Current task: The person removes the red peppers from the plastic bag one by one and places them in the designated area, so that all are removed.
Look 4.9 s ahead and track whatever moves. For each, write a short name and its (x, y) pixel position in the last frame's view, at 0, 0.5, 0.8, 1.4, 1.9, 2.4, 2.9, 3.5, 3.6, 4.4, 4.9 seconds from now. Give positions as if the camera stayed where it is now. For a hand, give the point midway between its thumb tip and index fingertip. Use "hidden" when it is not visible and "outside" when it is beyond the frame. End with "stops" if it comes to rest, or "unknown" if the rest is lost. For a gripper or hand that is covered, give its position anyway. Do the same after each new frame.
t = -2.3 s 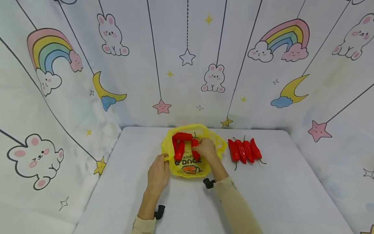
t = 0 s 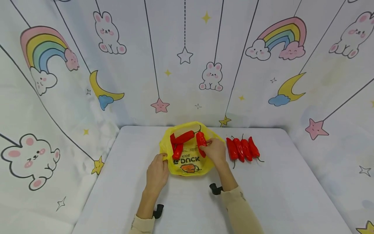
red pepper: (202, 144) (203, 145) (204, 146) (210, 148) (220, 152) (228, 153) (233, 156) (239, 159) (241, 159) (252, 163) (255, 166)
right hand: (205, 146) (206, 147) (207, 148) (213, 149) (224, 154) (232, 156) (237, 159) (245, 162) (246, 162) (256, 165) (259, 168)

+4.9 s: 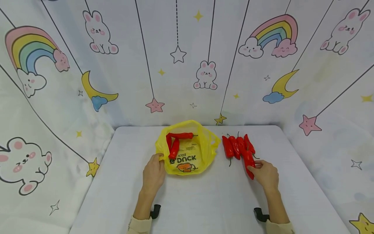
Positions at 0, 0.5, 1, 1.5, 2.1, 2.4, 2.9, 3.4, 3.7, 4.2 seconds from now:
red pepper: (250, 164) (252, 166) (254, 169) (255, 170) stops
right hand: (254, 166) (257, 168) (260, 171) (261, 173) (261, 174) (262, 174) (263, 168) (251, 158) (241, 154) (219, 156)

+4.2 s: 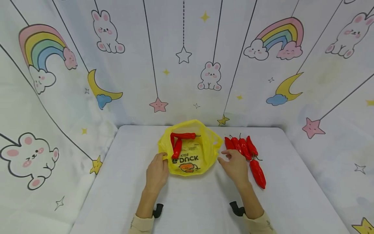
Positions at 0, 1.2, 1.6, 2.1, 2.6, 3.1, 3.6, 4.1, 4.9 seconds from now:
right hand: (222, 157) (211, 155) (205, 154) (198, 155) (189, 154) (186, 153) (182, 151) (181, 151) (179, 151)

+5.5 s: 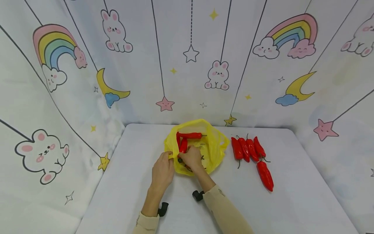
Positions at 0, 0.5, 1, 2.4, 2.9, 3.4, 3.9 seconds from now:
red pepper: (183, 147) (183, 148) (185, 148) (193, 147) (194, 146) (201, 146) (210, 147)
right hand: (184, 154) (183, 155) (188, 153) (201, 149) (201, 149) (208, 148) (218, 150)

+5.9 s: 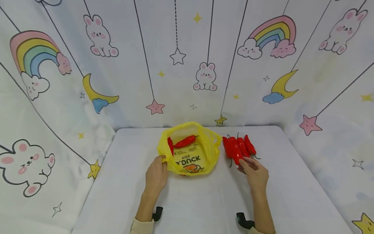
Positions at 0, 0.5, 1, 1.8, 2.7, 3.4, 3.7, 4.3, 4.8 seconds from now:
red pepper: (235, 152) (242, 154) (246, 158) (247, 162) (246, 165) stops
right hand: (244, 158) (250, 161) (254, 165) (256, 170) (254, 174) (257, 176) (258, 173) (242, 159) (223, 152)

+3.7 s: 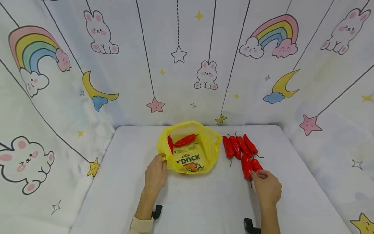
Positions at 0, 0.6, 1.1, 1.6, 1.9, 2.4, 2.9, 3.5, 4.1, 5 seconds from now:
right hand: (258, 173) (242, 158) (224, 151) (217, 150) (214, 148) (208, 146) (203, 145) (198, 143) (196, 140) (189, 141)

